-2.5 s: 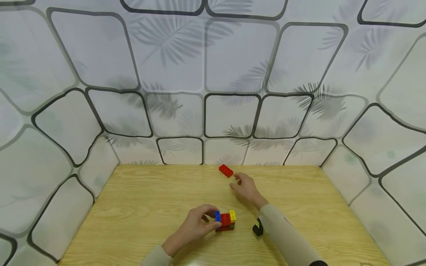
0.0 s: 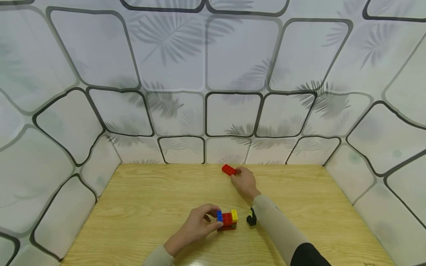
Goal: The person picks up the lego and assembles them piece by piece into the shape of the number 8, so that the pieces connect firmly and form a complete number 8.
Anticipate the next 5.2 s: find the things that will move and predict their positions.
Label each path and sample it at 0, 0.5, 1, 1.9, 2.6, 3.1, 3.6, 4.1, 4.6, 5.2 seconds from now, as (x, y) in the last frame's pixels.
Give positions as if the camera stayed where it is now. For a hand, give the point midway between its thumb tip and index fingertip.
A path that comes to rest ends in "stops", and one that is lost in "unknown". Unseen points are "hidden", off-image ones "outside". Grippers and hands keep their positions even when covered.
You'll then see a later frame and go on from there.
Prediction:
red 2x4 lego brick: (229, 170) (228, 171) (231, 175) (230, 184) (231, 194) (229, 201) (228, 205) (228, 209) (228, 213) (228, 213)
right hand: (233, 173) (233, 174) (236, 177) (236, 187) (238, 196) (236, 202) (235, 207) (236, 211) stops

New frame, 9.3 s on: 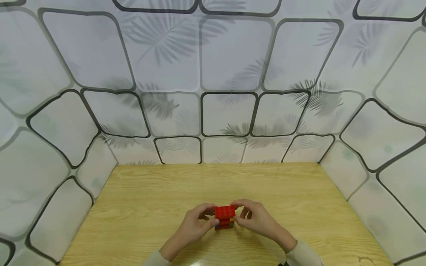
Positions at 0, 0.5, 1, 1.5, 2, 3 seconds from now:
red 2x4 lego brick: (225, 211) (225, 212) (225, 207) (222, 197) (220, 192) (218, 193)
multicolored lego assembly: (224, 223) (224, 223) (225, 221) (223, 214) (222, 210) (220, 208)
left hand: (219, 213) (218, 215) (218, 213) (215, 201) (213, 197) (212, 198)
right hand: (231, 211) (229, 213) (229, 211) (229, 199) (226, 195) (223, 196)

